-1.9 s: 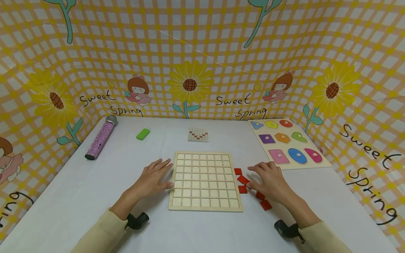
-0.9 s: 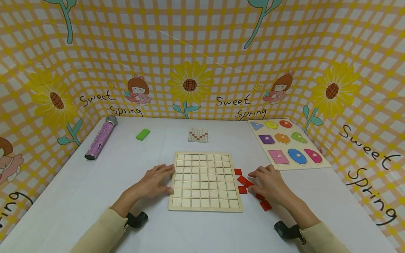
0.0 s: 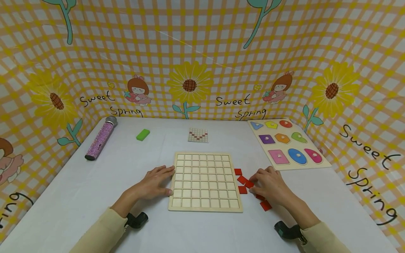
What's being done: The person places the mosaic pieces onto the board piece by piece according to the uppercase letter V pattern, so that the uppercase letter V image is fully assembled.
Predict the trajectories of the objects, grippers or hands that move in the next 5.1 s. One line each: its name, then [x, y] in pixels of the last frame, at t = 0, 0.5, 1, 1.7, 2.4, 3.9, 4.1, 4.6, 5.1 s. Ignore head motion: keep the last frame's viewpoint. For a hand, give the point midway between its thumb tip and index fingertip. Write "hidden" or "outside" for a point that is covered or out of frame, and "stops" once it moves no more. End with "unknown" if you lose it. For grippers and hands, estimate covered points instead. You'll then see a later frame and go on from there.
red square mosaic tile: [249, 184] [249, 184] [250, 184] [250, 184] [249, 183] [246, 178] [243, 178] [234, 178] [225, 180]
right hand: [259, 185] [260, 184] [260, 183] [260, 183] [260, 183] [256, 178] [253, 178] [245, 178] [236, 180]

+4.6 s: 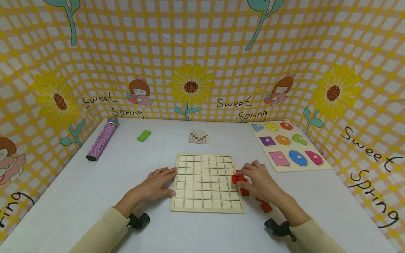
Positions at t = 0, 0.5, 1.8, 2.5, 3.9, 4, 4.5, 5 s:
red square mosaic tile: [235, 179] [226, 181] [210, 193] stops
right hand: [246, 179] [237, 181] [221, 192] [218, 194] [244, 189] [248, 189] [264, 194] [267, 195]

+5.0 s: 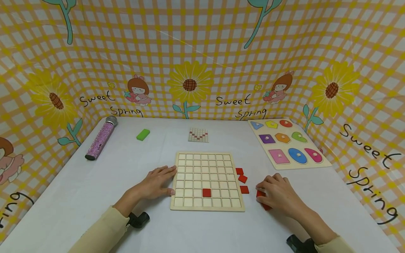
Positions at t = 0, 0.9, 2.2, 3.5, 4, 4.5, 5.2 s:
red square mosaic tile: [261, 194] [261, 194] [226, 183] [204, 185] [200, 185] stops
right hand: [267, 193] [272, 195] [238, 183] [216, 184] [212, 184] stops

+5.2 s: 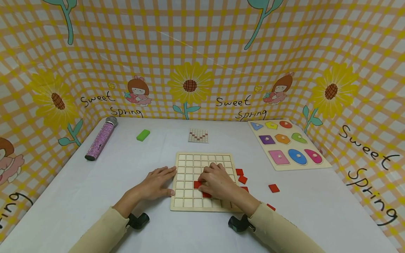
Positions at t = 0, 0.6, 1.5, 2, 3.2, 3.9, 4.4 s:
right hand: [210, 184] [210, 184] [232, 183] [250, 188] [257, 190] [257, 189] [251, 186]

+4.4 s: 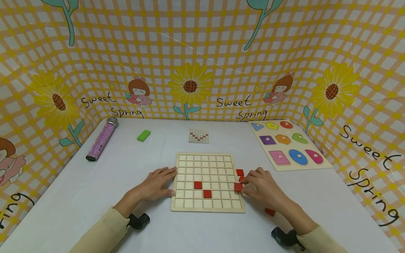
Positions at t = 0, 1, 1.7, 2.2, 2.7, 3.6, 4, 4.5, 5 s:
red square mosaic tile: [238, 187] [206, 178] [191, 175] stops
right hand: [251, 187] [220, 179] [204, 175] [201, 175] [202, 176] [203, 176] [203, 176] [204, 176] [219, 174]

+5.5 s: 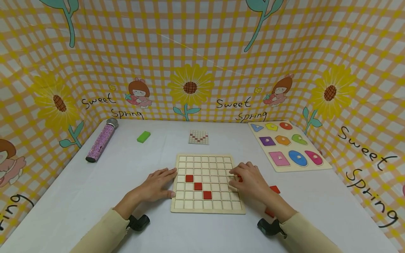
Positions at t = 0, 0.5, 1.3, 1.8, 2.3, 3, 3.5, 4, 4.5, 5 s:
red square mosaic tile: [243, 181] [243, 181] [243, 181] [244, 181] [244, 180] [237, 179] [222, 175] [204, 172] [190, 171] [183, 171]
right hand: [239, 177] [252, 179] [254, 180] [256, 181] [257, 180] [250, 179] [235, 174] [218, 172] [204, 171] [197, 169]

